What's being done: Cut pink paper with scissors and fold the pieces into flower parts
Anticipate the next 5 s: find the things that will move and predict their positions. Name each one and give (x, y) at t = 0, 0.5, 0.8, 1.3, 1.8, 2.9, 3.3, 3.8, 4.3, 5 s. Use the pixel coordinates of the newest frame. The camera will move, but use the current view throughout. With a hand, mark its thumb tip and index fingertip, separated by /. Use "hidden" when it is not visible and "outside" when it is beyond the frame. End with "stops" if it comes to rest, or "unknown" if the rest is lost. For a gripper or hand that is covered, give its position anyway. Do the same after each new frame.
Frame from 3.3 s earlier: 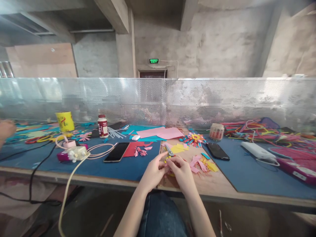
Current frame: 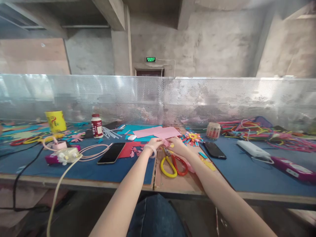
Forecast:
right hand: (166, 147)/(166, 142) (172, 143)/(170, 146) (170, 142)/(169, 136) (169, 143)/(166, 141) (168, 143)/(166, 137) (169, 144)/(165, 142) (169, 142)/(166, 141) stops

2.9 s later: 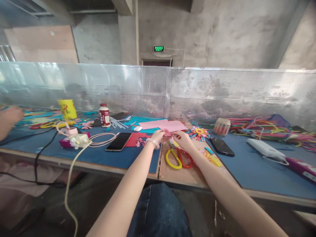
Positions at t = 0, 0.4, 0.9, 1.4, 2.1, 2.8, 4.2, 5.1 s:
right hand: (174, 136)/(170, 135) (175, 135)/(172, 134) (174, 134)/(173, 136) (173, 135)/(171, 137) (174, 133)/(172, 135) (173, 134)/(172, 136) (175, 132)/(173, 134) (175, 133)/(176, 137)

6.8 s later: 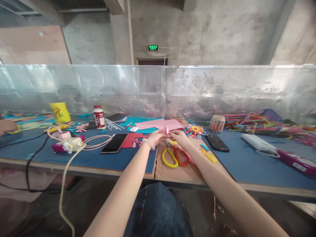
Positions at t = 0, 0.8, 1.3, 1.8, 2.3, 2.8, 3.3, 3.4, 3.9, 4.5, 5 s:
left hand: (168, 133)/(168, 132) (169, 134)/(169, 131) (169, 133)/(169, 131) (169, 133)/(169, 131) (167, 133)/(167, 130) (166, 132)/(166, 129) (166, 128)/(166, 129) (166, 127)/(166, 129) (164, 126)/(166, 128) (164, 125)/(167, 129) (166, 130)/(167, 130)

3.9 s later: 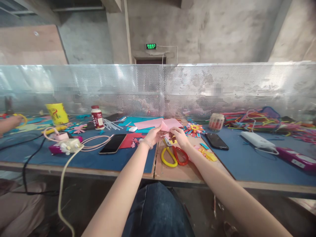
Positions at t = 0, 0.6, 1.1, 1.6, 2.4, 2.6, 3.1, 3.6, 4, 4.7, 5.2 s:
small pink paper piece: (165, 127) (165, 128) (166, 127) (166, 129) (167, 129) (168, 129) (169, 131) stops
left hand: (163, 125)/(165, 128) (163, 124)/(166, 128) (165, 129)/(166, 129) (167, 132)/(167, 130) (166, 130)/(166, 128) (165, 131)/(165, 129) (168, 133)/(167, 130) (167, 132)/(167, 129) (168, 132)/(168, 130) stops
right hand: (171, 131)/(171, 134) (168, 130)/(170, 134) (168, 130)/(171, 134) (165, 134)/(167, 128) (171, 131)/(170, 133) (171, 131)/(170, 131) (172, 131)/(172, 129) (173, 131)/(173, 130) (173, 130)/(173, 130) stops

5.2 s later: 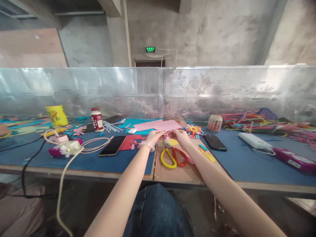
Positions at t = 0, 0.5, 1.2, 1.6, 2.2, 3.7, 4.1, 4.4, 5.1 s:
right hand: (172, 130)/(170, 133) (171, 133)/(169, 128) (170, 135)/(170, 127) (172, 134)/(171, 127) (173, 134)/(170, 125) (172, 133)/(169, 135) (171, 132)/(169, 130) (170, 132)/(168, 132) (168, 134)/(167, 136)

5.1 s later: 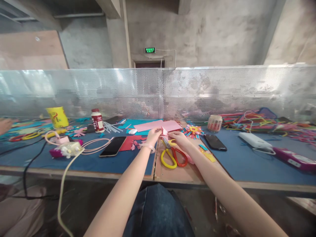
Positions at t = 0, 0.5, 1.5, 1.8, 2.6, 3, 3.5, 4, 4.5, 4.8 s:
left hand: (164, 130)/(165, 129) (165, 131)/(167, 131) (168, 134)/(169, 131) (168, 133)/(168, 133) (168, 134)/(167, 135) (169, 135)/(168, 135) (169, 135)/(169, 135) (166, 132)/(167, 132) (168, 134)/(168, 133) (170, 135)/(170, 134)

